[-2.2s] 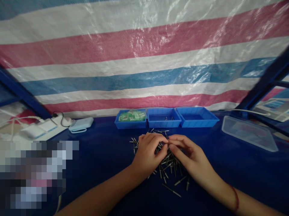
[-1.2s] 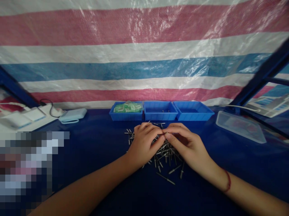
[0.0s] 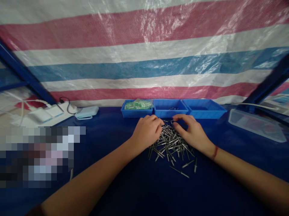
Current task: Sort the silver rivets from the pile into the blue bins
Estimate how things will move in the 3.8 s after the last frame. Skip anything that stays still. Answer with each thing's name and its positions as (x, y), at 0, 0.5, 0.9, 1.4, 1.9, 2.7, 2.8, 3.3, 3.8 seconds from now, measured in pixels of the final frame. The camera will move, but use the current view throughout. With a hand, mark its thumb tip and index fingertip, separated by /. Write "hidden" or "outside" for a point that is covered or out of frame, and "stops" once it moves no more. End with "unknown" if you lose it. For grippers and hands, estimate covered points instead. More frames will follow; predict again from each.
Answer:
left hand: (160, 124)/(164, 125) (160, 132)/(162, 134) (163, 134)/(161, 133) (170, 121)/(170, 122) (169, 121)/(168, 122) (172, 124)/(173, 123) stops
right hand: (175, 123)/(173, 118) (178, 120)/(175, 117) (178, 120)/(175, 118) (175, 127)/(171, 125) (169, 131)/(168, 127) (176, 124)/(175, 121) (175, 124)/(175, 117) (175, 123)/(174, 121) (176, 123)/(174, 122)

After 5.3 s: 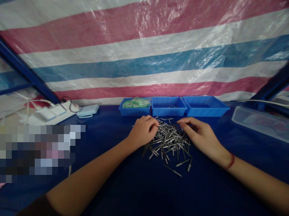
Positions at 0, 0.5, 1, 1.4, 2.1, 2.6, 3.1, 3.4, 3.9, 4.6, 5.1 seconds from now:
silver rivet: hidden hidden hidden (171, 136) (172, 137) (171, 135) (174, 128) (177, 98) hidden hidden hidden
left hand: (155, 126)/(159, 127) (159, 138)/(155, 141) (167, 134)/(166, 135) (170, 137)/(173, 138) (173, 141)/(173, 144) (171, 138)/(170, 139) (170, 138)/(168, 141) (157, 133)/(162, 134) (146, 128)/(152, 127) (153, 128)/(152, 128) (174, 142)/(173, 141)
right hand: (181, 123)/(177, 123) (180, 125)/(177, 124) (179, 131)/(175, 129) (173, 140)/(170, 137) (174, 141)/(172, 138) (176, 138)/(172, 134) (178, 132)/(174, 132) (179, 99)/(178, 101) (179, 126)/(177, 124) (175, 129)/(173, 130) (172, 139)/(169, 137)

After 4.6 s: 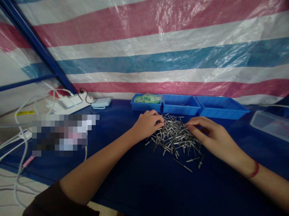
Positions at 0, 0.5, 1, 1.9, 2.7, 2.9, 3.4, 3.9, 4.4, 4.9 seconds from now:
silver rivet: hidden (183, 133) (182, 132) (187, 95) hidden hidden hidden hidden hidden hidden
left hand: (163, 123)/(162, 124) (187, 137)/(185, 136) (185, 137)/(184, 137) (156, 114)/(160, 109) (160, 122)/(163, 121) (166, 132)/(167, 132) (167, 126)/(168, 127) (181, 136)/(183, 135) (184, 136)/(184, 137) (183, 135)/(186, 130)
right hand: (187, 126)/(185, 127) (185, 134)/(182, 132) (185, 136)/(182, 134) (189, 98)/(188, 102) (187, 132)/(182, 130) (191, 129)/(187, 127) (188, 134)/(182, 134) (188, 135)/(186, 134) (188, 138)/(185, 133) (189, 138)/(186, 135)

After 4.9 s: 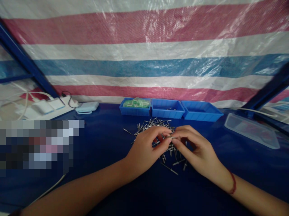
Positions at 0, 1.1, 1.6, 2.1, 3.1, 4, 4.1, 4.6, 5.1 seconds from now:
left hand: (169, 140)/(171, 134) (155, 141)/(155, 140) (155, 133)/(156, 136) (163, 131)/(166, 134) (163, 134)/(165, 133) (156, 144)/(151, 139) (154, 142)/(153, 140) (154, 140)/(153, 142) (165, 140)/(170, 139)
right hand: (174, 143)/(171, 140) (168, 132)/(166, 125) (169, 133)/(166, 129) (168, 135)/(165, 136) (168, 135)/(165, 131) (177, 122)/(175, 120) (178, 130)/(176, 131) (170, 132)/(167, 136) (169, 139)/(167, 141)

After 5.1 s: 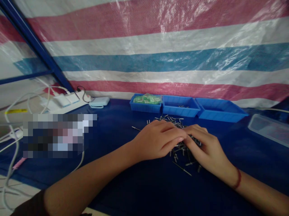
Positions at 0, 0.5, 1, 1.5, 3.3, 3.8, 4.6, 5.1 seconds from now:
silver rivet: hidden hidden hidden hidden hidden hidden (171, 121) (188, 133)
left hand: (180, 138)/(184, 138) (185, 145)/(185, 137) (182, 138)/(180, 138) (180, 136)/(180, 135) (162, 125)/(167, 125) (163, 128)/(166, 128) (170, 123)/(172, 123) (182, 136)/(184, 134)
right hand: (182, 137)/(181, 140) (187, 136)/(182, 136) (183, 139)/(180, 134) (185, 137)/(182, 133) unknown

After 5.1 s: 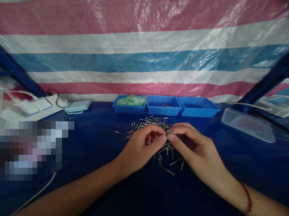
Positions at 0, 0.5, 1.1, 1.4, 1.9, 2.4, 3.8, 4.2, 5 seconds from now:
silver rivet: (169, 134) (166, 132) (168, 98) hidden hidden hidden hidden hidden hidden
left hand: (164, 137)/(166, 135) (161, 135)/(162, 133) (148, 128)/(153, 122) (151, 132)/(152, 133) (151, 133)/(153, 130) (148, 130)/(149, 132) (144, 129)/(144, 132) (146, 130)/(145, 133) (150, 127)/(148, 129)
right hand: (169, 138)/(167, 136) (169, 136)/(165, 132) (170, 101)/(170, 102) (171, 119)/(171, 114) (174, 122)/(173, 119) (172, 124)/(171, 122) (170, 126)/(169, 126) (170, 125)/(168, 126) (169, 129)/(166, 126)

